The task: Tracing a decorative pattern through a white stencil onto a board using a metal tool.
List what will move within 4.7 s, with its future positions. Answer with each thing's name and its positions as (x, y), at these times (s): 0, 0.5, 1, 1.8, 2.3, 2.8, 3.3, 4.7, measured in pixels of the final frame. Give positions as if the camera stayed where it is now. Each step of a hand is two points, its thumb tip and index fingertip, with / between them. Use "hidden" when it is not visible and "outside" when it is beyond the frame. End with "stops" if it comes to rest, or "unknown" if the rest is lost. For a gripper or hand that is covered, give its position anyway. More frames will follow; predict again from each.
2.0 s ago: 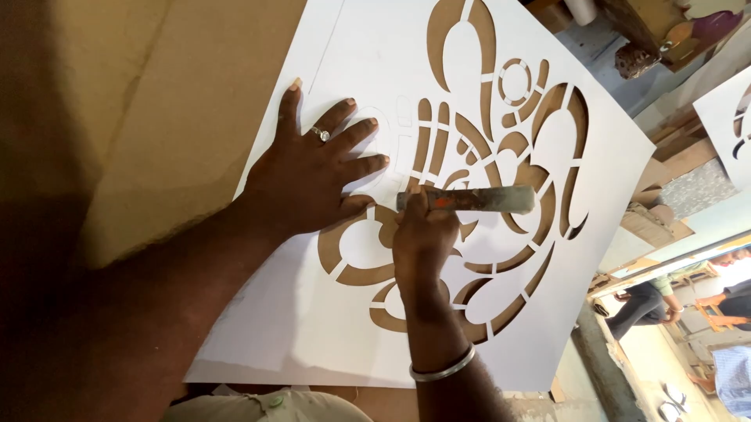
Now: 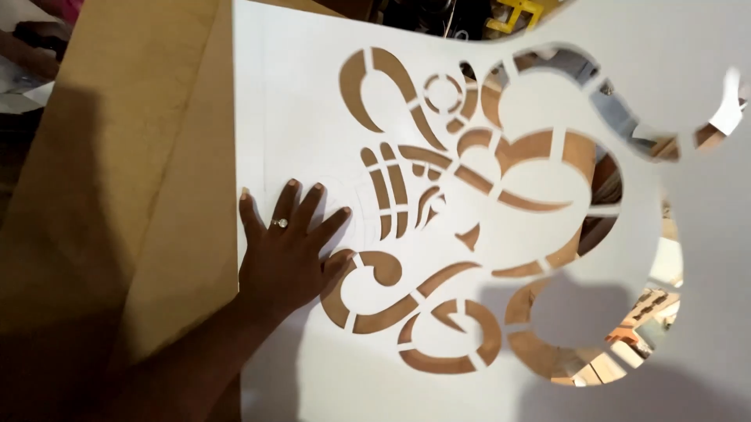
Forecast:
white stencil sheet with decorative cutouts: (487, 215) (417, 122) (399, 133) (370, 141) stops
flat metal cutting knife: hidden hidden (445, 209) (428, 186) (427, 188) (432, 195) (433, 206) (439, 227)

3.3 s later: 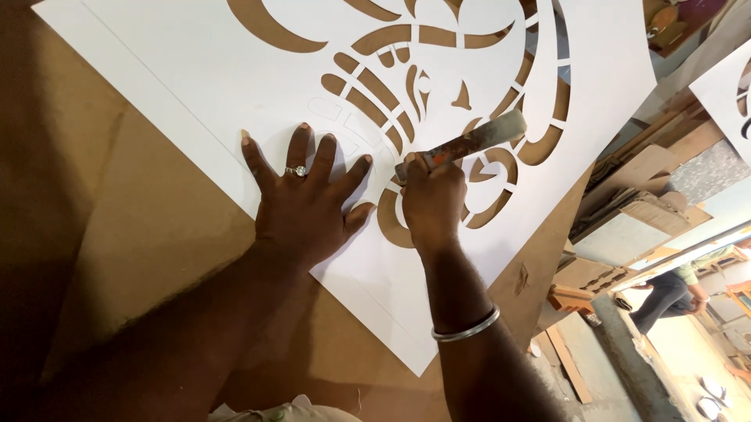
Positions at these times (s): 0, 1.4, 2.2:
flat metal cutting knife: (461, 147) (463, 171) (461, 213)
left hand: (367, 208)/(365, 158) (367, 210)/(367, 160) (373, 177)/(376, 176)
right hand: (414, 161)/(407, 176) (412, 171)/(405, 177) (407, 194)/(403, 190)

